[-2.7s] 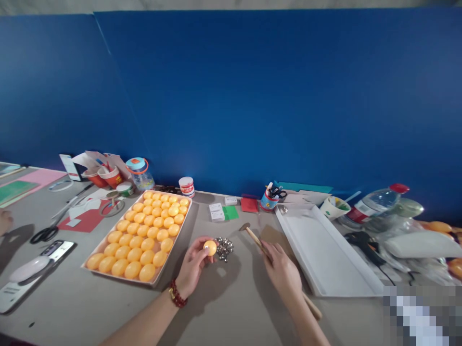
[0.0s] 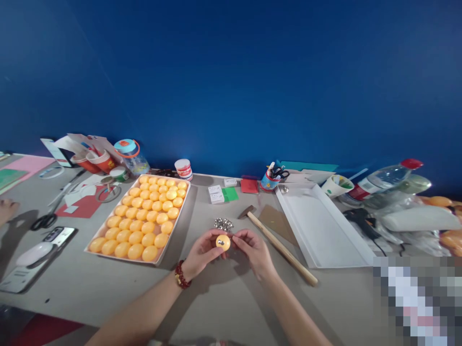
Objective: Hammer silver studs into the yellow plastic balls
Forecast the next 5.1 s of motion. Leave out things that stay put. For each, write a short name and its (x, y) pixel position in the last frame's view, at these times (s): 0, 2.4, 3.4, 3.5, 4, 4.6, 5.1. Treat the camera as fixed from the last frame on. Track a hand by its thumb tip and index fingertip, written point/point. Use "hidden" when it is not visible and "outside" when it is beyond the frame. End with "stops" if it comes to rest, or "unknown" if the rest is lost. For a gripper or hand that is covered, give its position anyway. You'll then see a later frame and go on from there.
yellow plastic ball: (223, 243) (221, 240) (225, 244) (225, 245) (227, 251) stops
silver stud: (232, 236) hidden (234, 249) (234, 249) (235, 244) stops
left hand: (223, 248)/(225, 235) (220, 245)/(222, 233) (224, 247)/(227, 236) (224, 248)/(228, 238) (226, 255)/(230, 243) stops
right hand: (235, 237)/(236, 239) (242, 251)/(241, 248) (238, 248)/(238, 252) stops

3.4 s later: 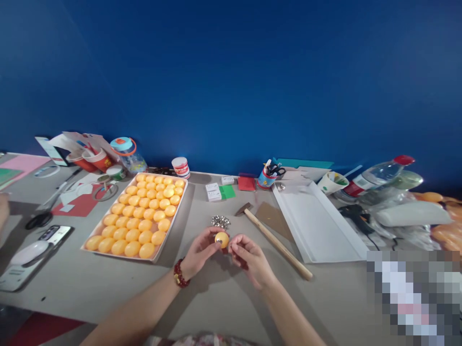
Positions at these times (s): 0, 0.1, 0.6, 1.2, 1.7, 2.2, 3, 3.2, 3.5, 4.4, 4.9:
yellow plastic ball: (222, 240) (222, 241) (223, 247) (225, 250) (224, 248) (222, 241) stops
left hand: (220, 242)/(224, 232) (220, 244)/(224, 234) (222, 250)/(226, 239) (224, 254)/(228, 243) (223, 252)/(227, 240) (222, 246)/(224, 234) stops

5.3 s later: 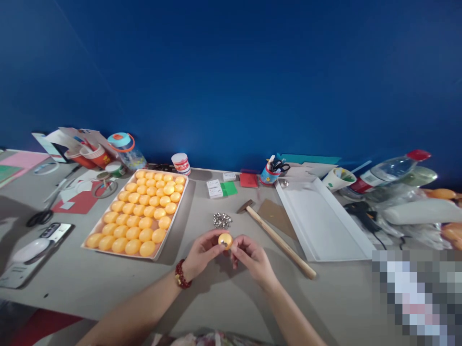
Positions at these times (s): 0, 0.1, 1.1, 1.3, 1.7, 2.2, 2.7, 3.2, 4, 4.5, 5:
wooden-handled hammer: (276, 238) (276, 238) (276, 238) (276, 238) (276, 238) (276, 238) (276, 238) (276, 238) (260, 248) (252, 251) (256, 249)
yellow plastic ball: (225, 241) (225, 242) (225, 242) (225, 242) (226, 242) (226, 242) (227, 243) (219, 237) (211, 225) stops
left hand: (225, 246)/(228, 233) (225, 246)/(228, 233) (226, 246)/(229, 234) (225, 246)/(228, 234) (226, 247)/(229, 235) (226, 247)/(229, 235) (227, 247)/(229, 234) (218, 237)/(222, 228) (212, 227)/(212, 218) stops
right hand: (234, 246)/(235, 252) (234, 246)/(235, 252) (234, 246)/(235, 253) (233, 246)/(234, 252) (233, 245)/(235, 252) (233, 245)/(235, 252) (235, 245)/(237, 251) (258, 233)/(259, 234) (258, 245)/(252, 234) (254, 251)/(244, 239) (255, 250)/(246, 238)

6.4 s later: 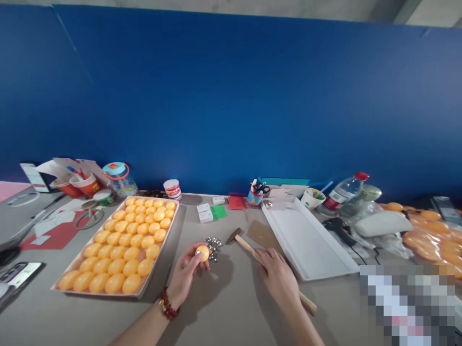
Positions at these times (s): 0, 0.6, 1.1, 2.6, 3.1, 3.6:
right hand: (265, 262)/(256, 253) (367, 273)/(374, 272) (366, 284)/(408, 289) unknown

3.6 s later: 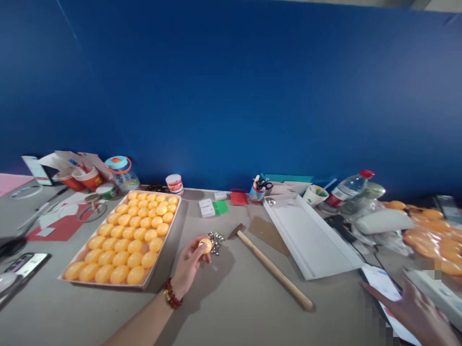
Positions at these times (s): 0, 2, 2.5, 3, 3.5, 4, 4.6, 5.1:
left hand: (205, 244)/(209, 239) (205, 244)/(209, 239) (205, 243)/(209, 239) (205, 244)/(208, 237) (208, 252)/(211, 242) (202, 244)/(205, 237) (208, 250)/(209, 239) (210, 253)/(211, 241)

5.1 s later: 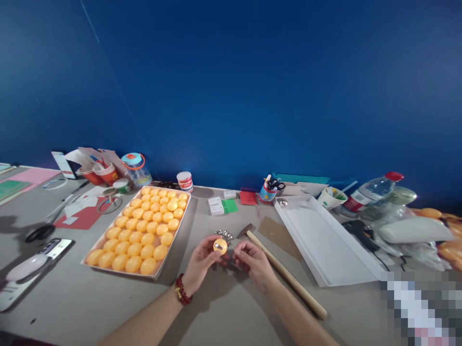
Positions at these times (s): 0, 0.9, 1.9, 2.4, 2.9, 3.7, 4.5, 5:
left hand: (220, 251)/(221, 239) (224, 256)/(223, 243) (226, 258)/(224, 245) stops

